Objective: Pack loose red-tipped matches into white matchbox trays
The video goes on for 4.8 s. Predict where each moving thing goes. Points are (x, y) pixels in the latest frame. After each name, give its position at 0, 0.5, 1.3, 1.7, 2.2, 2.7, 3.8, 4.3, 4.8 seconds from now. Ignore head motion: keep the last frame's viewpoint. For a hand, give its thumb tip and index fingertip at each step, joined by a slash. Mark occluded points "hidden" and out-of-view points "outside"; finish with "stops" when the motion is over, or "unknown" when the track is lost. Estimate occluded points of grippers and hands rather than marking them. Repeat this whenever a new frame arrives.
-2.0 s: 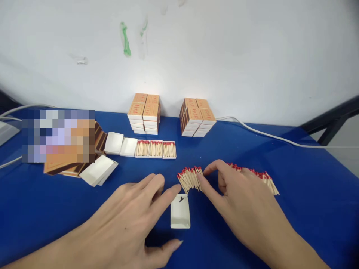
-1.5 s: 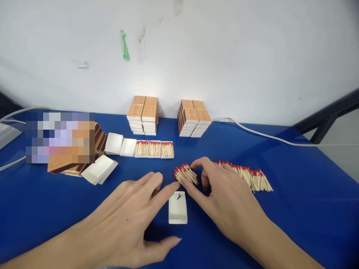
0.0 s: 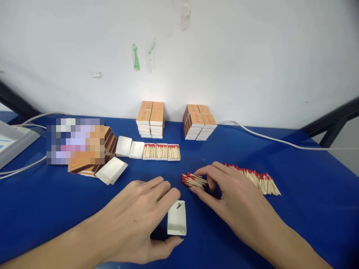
white matchbox tray: (177, 217) (176, 222) (179, 215) (179, 210) (179, 211) (180, 208) (186, 204) (187, 208) (187, 208)
pinch of red-tipped matches: hidden hidden hidden (177, 215) (178, 209) (179, 205) (185, 201) (185, 205) (186, 204)
single red-tipped match: hidden hidden hidden (219, 179) (219, 179) (219, 179) hidden (217, 175) (206, 175)
left hand: (172, 230)/(175, 207) (167, 247)/(188, 195) (169, 220)/(173, 206) (177, 215)/(175, 206) (176, 215)/(174, 208) (175, 215)/(174, 198) (177, 209)/(179, 196) (174, 213)/(179, 202) (175, 210)/(180, 202)
right hand: (193, 185)/(196, 180) (198, 181)/(199, 184) (202, 176)/(200, 183) (180, 210)/(180, 218) (186, 206)/(185, 214) (189, 201)/(189, 213) (209, 178)/(208, 183) (222, 179)/(226, 187) (220, 174)/(214, 175)

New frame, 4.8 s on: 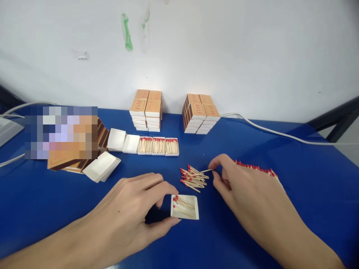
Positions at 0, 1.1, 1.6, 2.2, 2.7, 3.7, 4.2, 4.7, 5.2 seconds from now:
white matchbox tray: (185, 207) (184, 207) (185, 206) (185, 208) (183, 201) (180, 203) (181, 200) (181, 201) (178, 205)
pinch of red-tipped matches: hidden hidden (191, 172) (189, 178) (191, 174) (180, 202) (182, 199) (183, 203) (179, 205)
single red-tipped match: (206, 171) (200, 163) hidden hidden hidden hidden hidden hidden hidden
single red-tipped match: hidden hidden hidden hidden hidden (178, 212) (177, 211) (180, 215) (183, 219)
left hand: (171, 209)/(177, 201) (171, 207)/(178, 198) (171, 208)/(177, 200) (173, 209)/(178, 200) (171, 203)/(175, 197) (172, 208)/(175, 199) (175, 215)/(174, 193) (179, 206)/(168, 215) (174, 216)/(175, 194)
right hand: (221, 171)/(214, 171) (204, 163)/(209, 165) (190, 171)/(195, 172) (192, 177)/(192, 180) (195, 174)/(196, 177) (191, 199)/(188, 208) (195, 197)/(190, 203) (190, 209)/(188, 212) (189, 205)/(191, 212)

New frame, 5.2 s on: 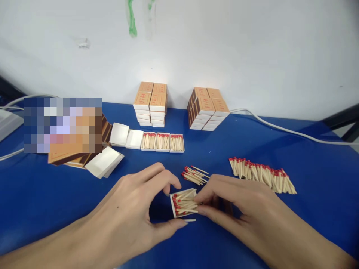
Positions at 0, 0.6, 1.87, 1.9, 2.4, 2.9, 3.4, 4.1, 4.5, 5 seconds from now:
white matchbox tray: (184, 203) (186, 204) (184, 199) (184, 199) (181, 200) (181, 200) (183, 200) (180, 192) stops
single red-tipped match: (190, 220) (190, 220) (190, 220) (190, 220) (190, 220) (190, 220) (190, 220) (190, 220) (190, 220) (182, 220)
left hand: (179, 214)/(181, 192) (179, 207)/(183, 198) (177, 203)/(179, 197) (177, 203)/(179, 197) (176, 203)/(178, 198) (178, 203)/(178, 198) (177, 203)/(181, 198) (174, 196)/(177, 188) stops
right hand: (195, 204)/(197, 211) (195, 210)/(193, 193) (198, 197)/(199, 207) (199, 197)/(200, 207) (192, 202)/(193, 213) (193, 199)/(192, 211) (197, 197)/(193, 212) (196, 206)/(192, 218) (200, 198)/(194, 208) (192, 218)/(196, 229)

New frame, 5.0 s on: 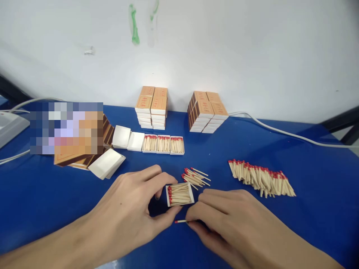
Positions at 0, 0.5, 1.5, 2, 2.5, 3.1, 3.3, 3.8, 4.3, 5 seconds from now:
white matchbox tray: (180, 194) (182, 202) (184, 206) (184, 207) (183, 207) (178, 204) (178, 203) (179, 205) (181, 203) (182, 206)
pinch of red-tipped matches: hidden hidden hidden (191, 177) (190, 178) (175, 213) (172, 212) (180, 204) (181, 204) hidden
left hand: (173, 199)/(179, 189) (177, 207)/(180, 198) (176, 213)/(182, 200) (177, 216)/(181, 203) (176, 216)/(181, 203) (176, 214)/(179, 205) (176, 211)/(180, 206) (174, 213)/(175, 206) (177, 210)/(172, 208) (172, 212)/(180, 201)
right hand: (192, 218)/(195, 230) (195, 206)/(193, 212) (198, 180)/(198, 168) (198, 176)/(198, 182) (199, 178)/(199, 182) (186, 210)/(182, 214) (186, 209)/(183, 214) (193, 203)/(188, 207) (194, 199)/(189, 206) (195, 179)/(196, 175)

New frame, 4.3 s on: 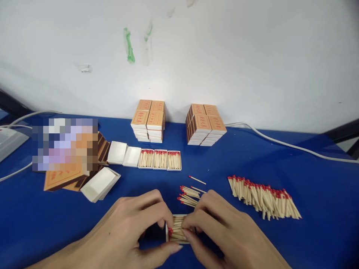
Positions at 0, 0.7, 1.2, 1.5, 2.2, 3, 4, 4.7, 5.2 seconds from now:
pinch of red-tipped matches: hidden (191, 198) (189, 200) (181, 217) (171, 227) (176, 222) (177, 226) (179, 228) (182, 224)
left hand: (174, 235)/(168, 235) (168, 237)/(176, 227) (170, 230)/(176, 216) (169, 231)/(174, 215) (171, 234)/(165, 237) (168, 235)/(171, 230) (173, 227)/(172, 230) (176, 231)/(179, 234) (174, 224)/(177, 234)
right hand: (191, 224)/(187, 233) (193, 200)/(194, 195) (198, 197)/(199, 204) (194, 215)/(192, 217) (179, 222)/(176, 224) (186, 219)/(183, 224) (186, 227)/(180, 230) (189, 224)/(184, 233) (190, 218)/(187, 233)

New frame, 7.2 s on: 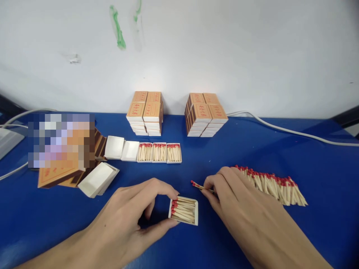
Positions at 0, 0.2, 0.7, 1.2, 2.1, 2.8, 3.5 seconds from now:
small bunch of red-tipped matches: (201, 187) (202, 183) (176, 220) (178, 218) (183, 215) (184, 218) (184, 215)
left hand: (171, 215)/(175, 198) (170, 211)/(173, 191) (170, 214)/(180, 195) (171, 215)/(179, 195) (178, 221)/(184, 222) (177, 226)/(180, 232) (174, 219)/(178, 222)
right hand: (216, 191)/(210, 197) (214, 186)/(212, 193) (186, 214)/(189, 223) (189, 211)/(191, 221) (195, 213)/(191, 222) (197, 221)/(188, 229) (206, 229)/(184, 210)

